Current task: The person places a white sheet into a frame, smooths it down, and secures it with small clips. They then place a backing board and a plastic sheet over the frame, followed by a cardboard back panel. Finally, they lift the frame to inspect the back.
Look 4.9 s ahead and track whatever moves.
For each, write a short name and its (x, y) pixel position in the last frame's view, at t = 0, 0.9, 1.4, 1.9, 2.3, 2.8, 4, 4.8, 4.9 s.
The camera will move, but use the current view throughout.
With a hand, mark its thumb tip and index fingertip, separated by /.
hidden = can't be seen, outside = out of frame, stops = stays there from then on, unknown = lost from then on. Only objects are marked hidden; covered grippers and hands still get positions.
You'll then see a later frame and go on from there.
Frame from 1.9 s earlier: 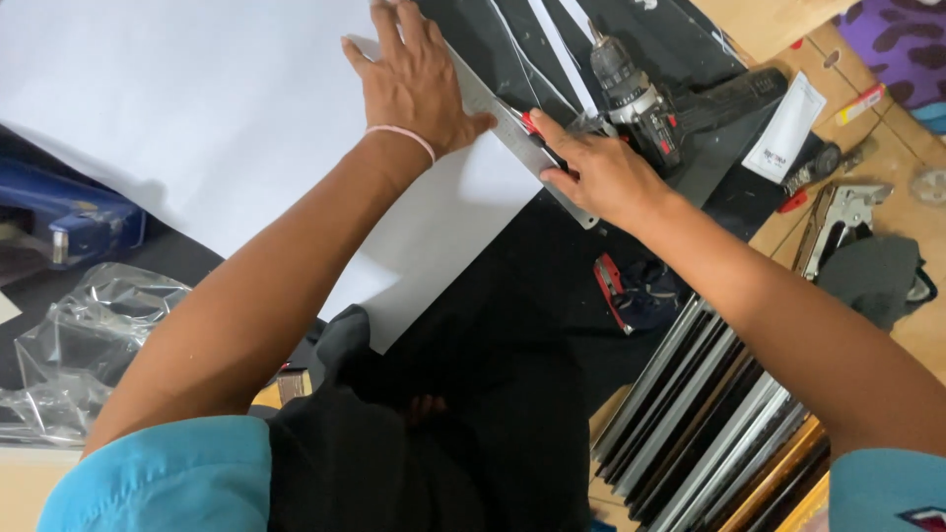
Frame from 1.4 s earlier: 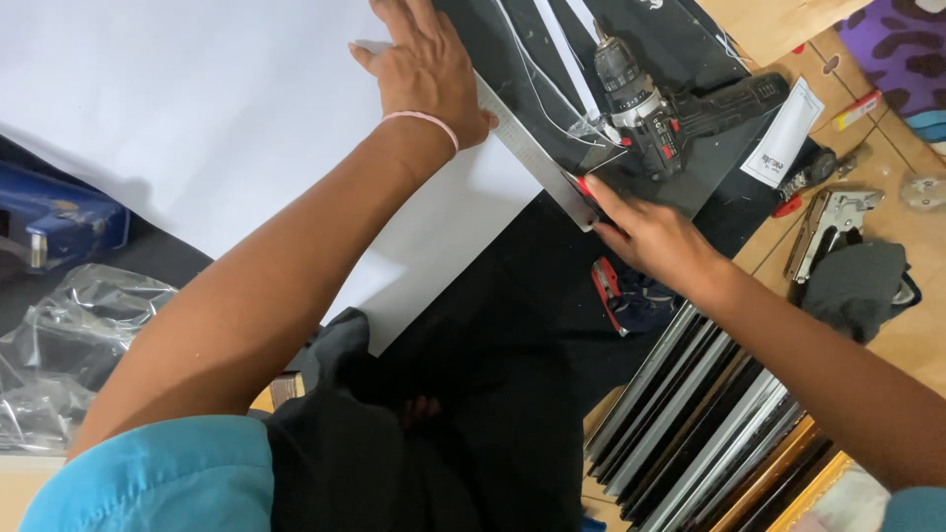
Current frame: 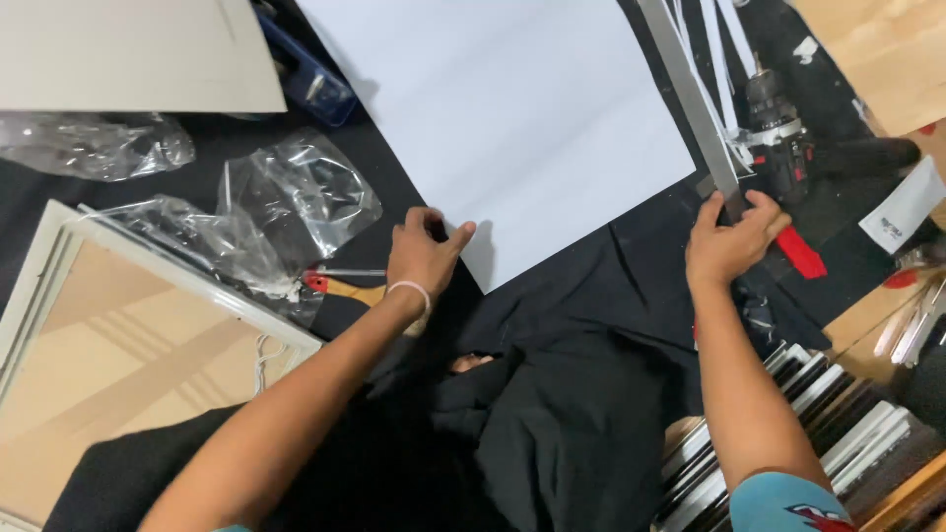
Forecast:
white paper sheet: (488, 96) (464, 154) (362, 399) outside outside outside (53, 502) (20, 525) (30, 517)
steel ruler: (687, 89) (701, 9) stops
left hand: (475, 224)/(435, 219) (409, 448)/(368, 423) (383, 490)/(347, 475) outside/(334, 525) outside outside outside outside (101, 521)/(31, 530)
right hand: (715, 197)/(746, 196) (641, 159)/(647, 127) unknown

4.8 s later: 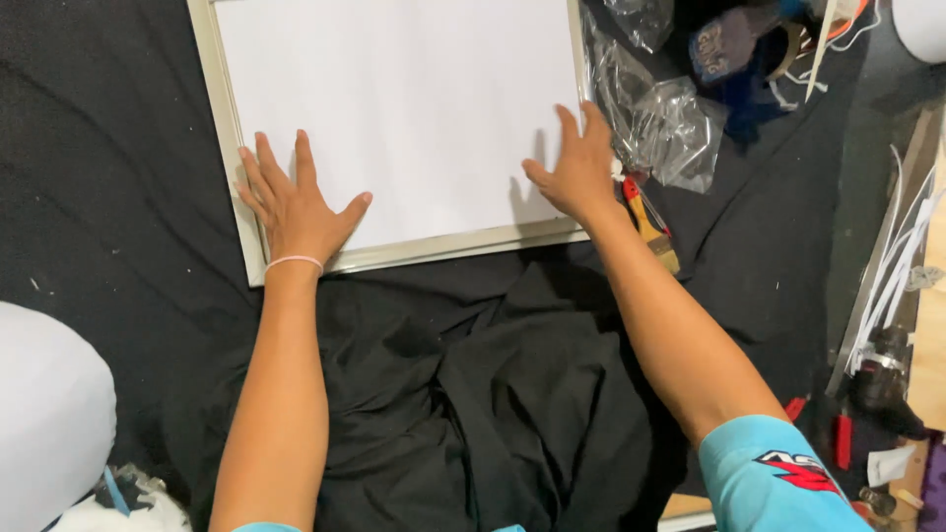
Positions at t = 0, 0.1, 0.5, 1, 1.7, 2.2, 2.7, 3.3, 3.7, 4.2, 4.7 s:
left hand: (369, 200)/(301, 135) (373, 169)/(313, 112) (362, 157)/(296, 109) (374, 167)/(288, 108) (417, 201)/(362, 131) (411, 201)/(358, 130) (409, 200)/(354, 128) (405, 204)/(352, 136) (407, 197)/(343, 126) (396, 196)/(343, 127) (390, 181)/(337, 123)
right hand: (529, 165)/(563, 111) (508, 117)/(529, 69) (481, 62)/(524, 20) (507, 131)/(526, 77) (478, 229)/(512, 172) (531, 176)/(580, 102) (525, 161)/(568, 111) (527, 174)/(566, 118) (470, 189)/(502, 118) (475, 191)/(505, 120) (392, 105)/(410, 47)

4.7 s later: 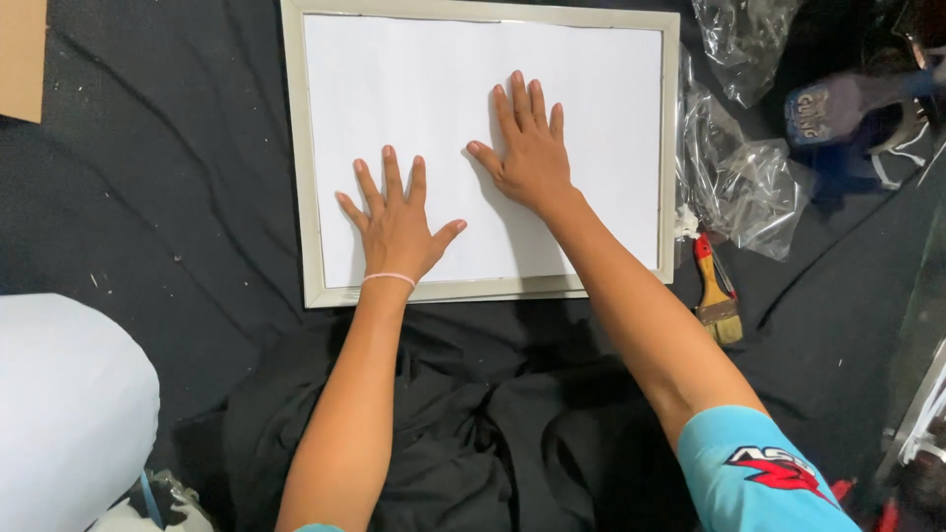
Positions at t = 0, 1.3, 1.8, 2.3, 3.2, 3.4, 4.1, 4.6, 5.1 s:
left hand: (462, 223)/(416, 159) (463, 223)/(412, 153) (460, 225)/(412, 155) (460, 222)/(395, 150) (513, 210)/(485, 156) (549, 208)/(517, 150) (544, 208)/(518, 147) (552, 196)/(513, 149) (661, 132)/(662, 76)
right hand: (472, 144)/(499, 86) (546, 84)/(560, 32) (476, 77)/(500, 27) (347, 107)/(341, 48) (564, 266)/(592, 222) (567, 265)/(597, 216) (577, 247)/(605, 199) (574, 252)/(596, 197) (583, 256)/(600, 192)

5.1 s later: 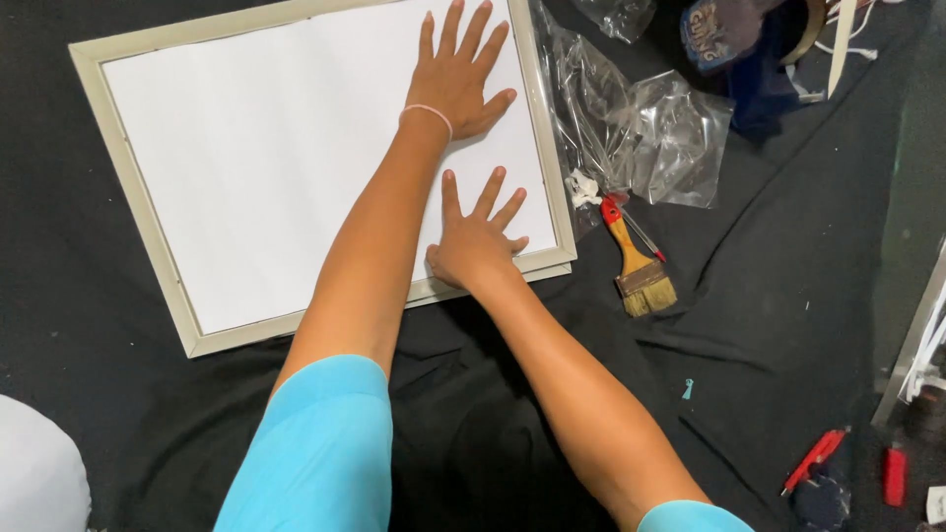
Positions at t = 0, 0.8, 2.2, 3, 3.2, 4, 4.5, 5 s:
cream picture frame: (330, 158) (330, 158) (330, 158) (344, 157) (342, 161) (351, 164) (343, 168) (337, 171)
right hand: (441, 249)/(452, 173) (460, 252)/(451, 171) (426, 257)/(453, 179) (560, 236)/(592, 222) (552, 237)/(585, 224) (529, 240)/(572, 267) (528, 242)/(572, 247) (523, 247)/(571, 249)

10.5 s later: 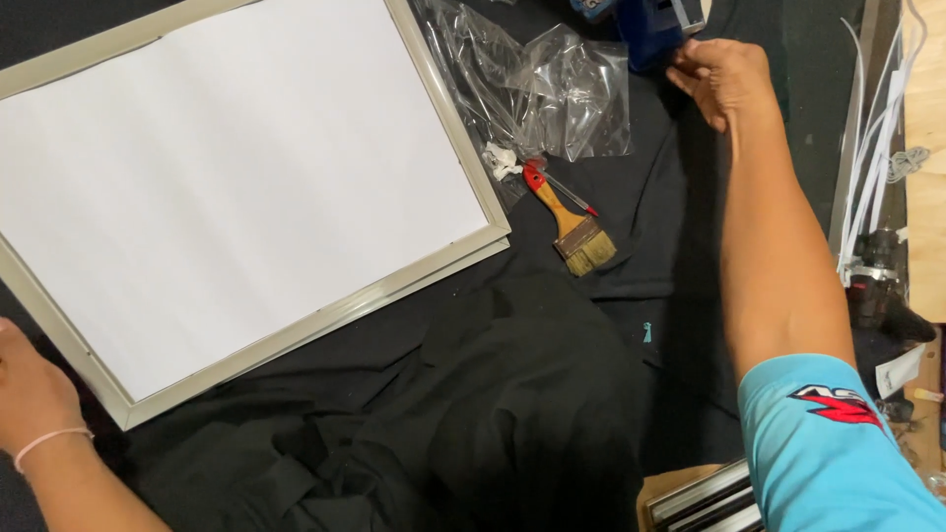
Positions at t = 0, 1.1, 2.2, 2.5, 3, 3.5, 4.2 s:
white paper sheet: (236, 177) (223, 192) (196, 223) stops
cream picture frame: hidden (205, 205) (196, 227) stops
small piece of clear tape: hidden hidden (422, 236) (425, 233) (412, 213) (342, 138) (239, 140)
right hand: (686, 42)/(687, 52) (470, 193)/(494, 182) (427, 230)/(412, 211) (432, 240)/(416, 189) (457, 206)/(486, 209) (454, 206)/(485, 209) (442, 194)/(457, 187)

